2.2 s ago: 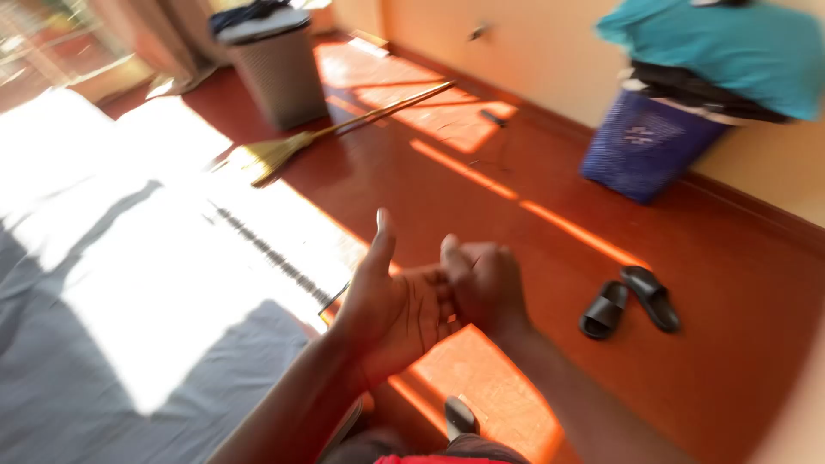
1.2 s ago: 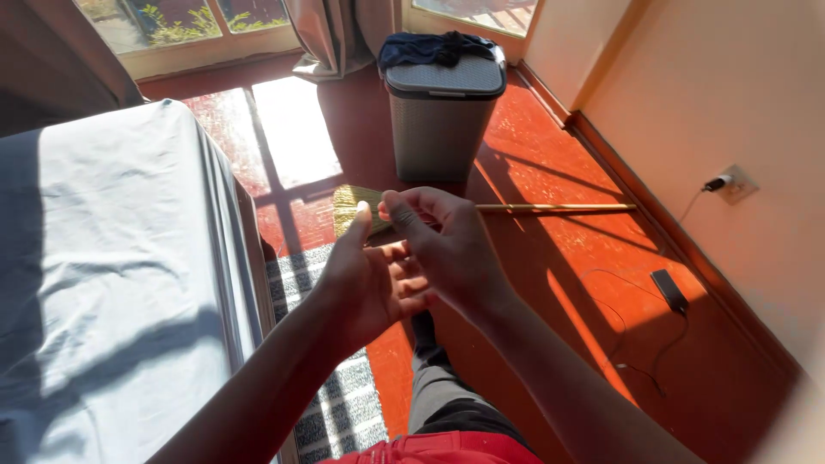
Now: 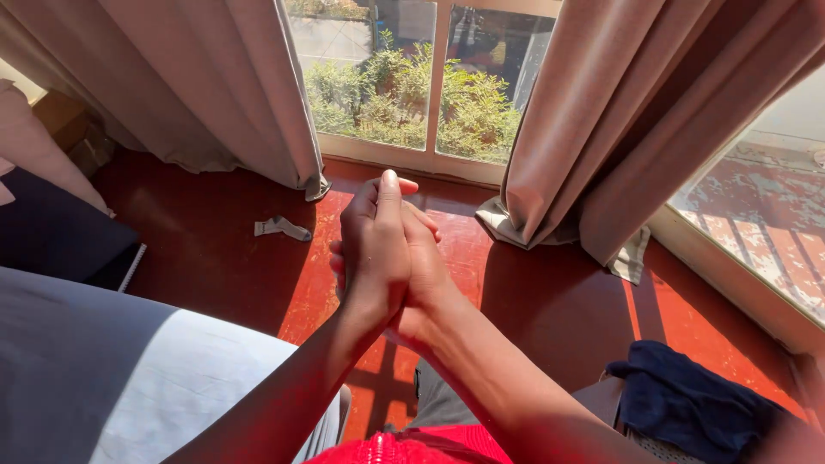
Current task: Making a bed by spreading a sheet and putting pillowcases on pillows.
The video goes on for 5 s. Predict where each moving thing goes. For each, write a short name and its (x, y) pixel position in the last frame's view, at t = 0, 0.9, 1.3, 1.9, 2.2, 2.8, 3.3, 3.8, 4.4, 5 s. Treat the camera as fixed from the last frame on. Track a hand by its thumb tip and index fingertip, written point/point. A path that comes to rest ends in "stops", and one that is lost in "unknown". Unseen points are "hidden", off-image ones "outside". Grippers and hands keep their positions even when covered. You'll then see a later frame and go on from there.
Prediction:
white lighthouse-print sheet: (5, 183) (5, 183) (5, 183) (5, 183) (5, 183) (5, 183) outside outside outside outside
left hand: (388, 175)/(414, 190) (202, 59)/(240, 49) (79, 33)/(119, 21) outside outside outside outside outside outside outside
right hand: (388, 199)/(354, 226) (188, 45)/(182, 51) (54, 17)/(78, 39) outside outside outside outside outside outside outside

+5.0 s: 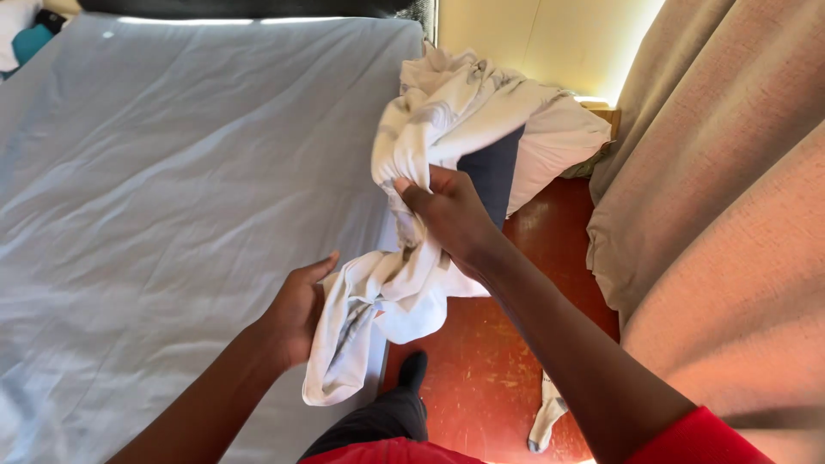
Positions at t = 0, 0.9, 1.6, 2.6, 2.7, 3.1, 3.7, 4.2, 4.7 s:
white lighthouse-print sheet: (419, 180) (393, 383) outside outside outside outside outside outside outside
left hand: (340, 251)/(381, 273) outside outside outside outside outside outside outside outside
right hand: (399, 181)/(386, 190) outside outside outside outside outside outside unknown

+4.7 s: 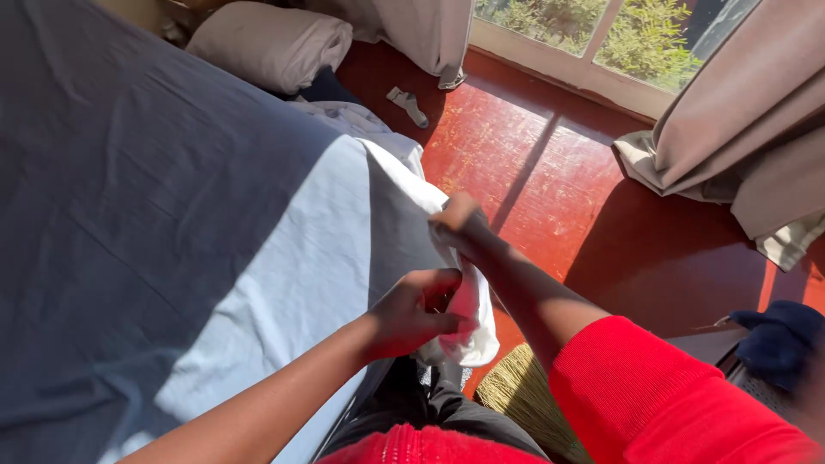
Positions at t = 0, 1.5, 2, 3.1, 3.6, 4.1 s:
white lighthouse-print sheet: (419, 200) (257, 371) outside outside outside outside
left hand: (468, 326)/(478, 293) (148, 287)/(250, 302) outside outside outside outside
right hand: (433, 222)/(444, 227) (244, 417)/(233, 421) outside outside outside outside

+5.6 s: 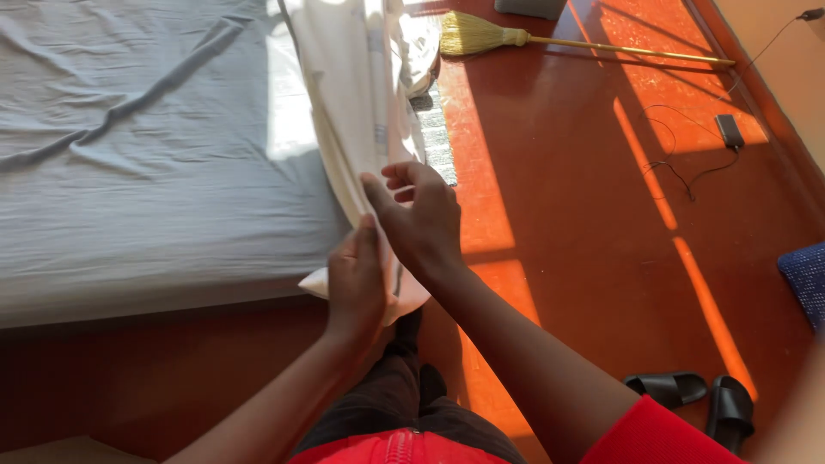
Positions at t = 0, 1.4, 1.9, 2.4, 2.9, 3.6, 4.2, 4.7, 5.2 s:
white lighthouse-print sheet: (367, 129) (149, 103) (62, 141) outside outside outside outside outside outside
left hand: (366, 220)/(396, 244) (104, 216)/(117, 222) outside/(107, 172) outside outside outside/(15, 256) outside outside outside
right hand: (365, 184)/(387, 177) (116, 137)/(164, 123) outside outside outside outside outside outside outside

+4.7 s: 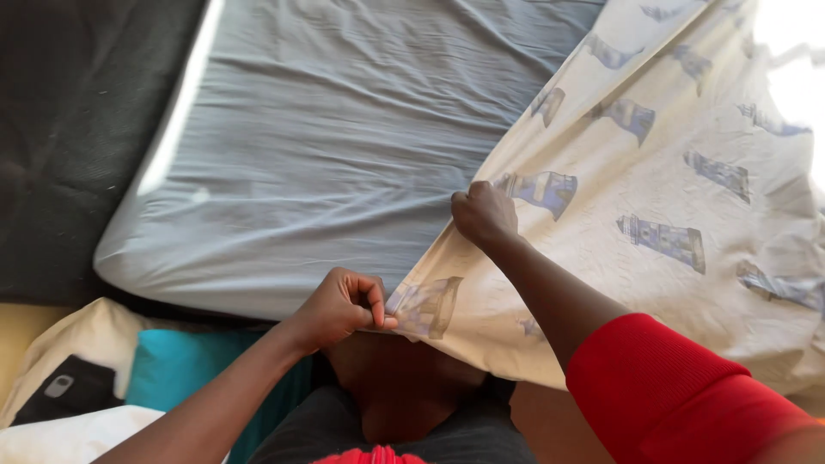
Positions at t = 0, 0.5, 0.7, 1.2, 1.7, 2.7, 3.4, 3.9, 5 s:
white lighthouse-print sheet: (651, 206) (459, 180) (426, 170) (485, 126) (484, 92) (338, 37) (379, 149) (400, 188) (681, 171)
left hand: (390, 321)/(373, 321) (220, 351)/(220, 349) (239, 244)/(265, 267) (280, 186)/(298, 200) (281, 172)/(297, 184) (162, 171)/(187, 186) (184, 272)/(197, 288) (143, 312)/(145, 319) (703, 335)/(684, 338)
right hand: (463, 196)/(470, 211) (225, 248)/(240, 259) (222, 246)/(238, 256) (331, 132)/(364, 148) (388, 167)/(422, 153) (201, 33)/(190, 29) (242, 206)/(240, 204) (290, 271)/(285, 271) outside

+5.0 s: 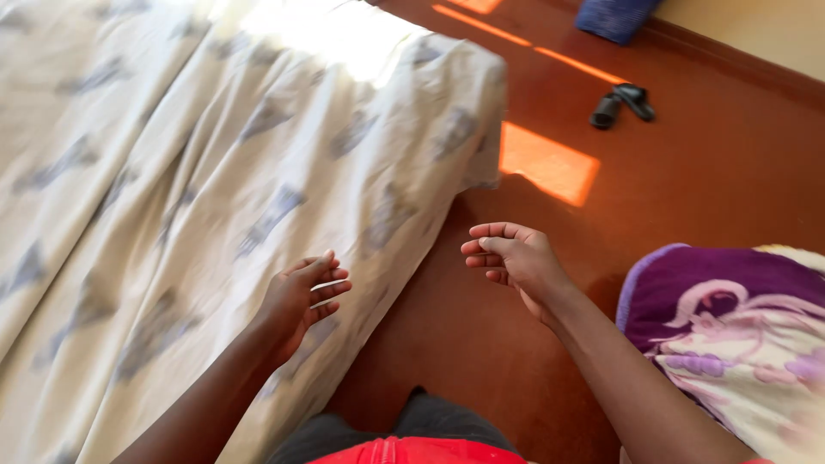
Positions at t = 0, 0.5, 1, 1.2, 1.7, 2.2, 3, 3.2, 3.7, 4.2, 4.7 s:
white lighthouse-print sheet: (219, 206) (219, 206) (219, 206) (219, 206) (219, 206) (219, 206) (219, 206) outside outside outside outside
left hand: (328, 258)/(333, 266) (538, 43)/(539, 68) outside outside outside outside outside outside outside outside outside
right hand: (484, 242)/(473, 238) (664, 89)/(652, 89) outside outside outside outside outside outside outside outside outside

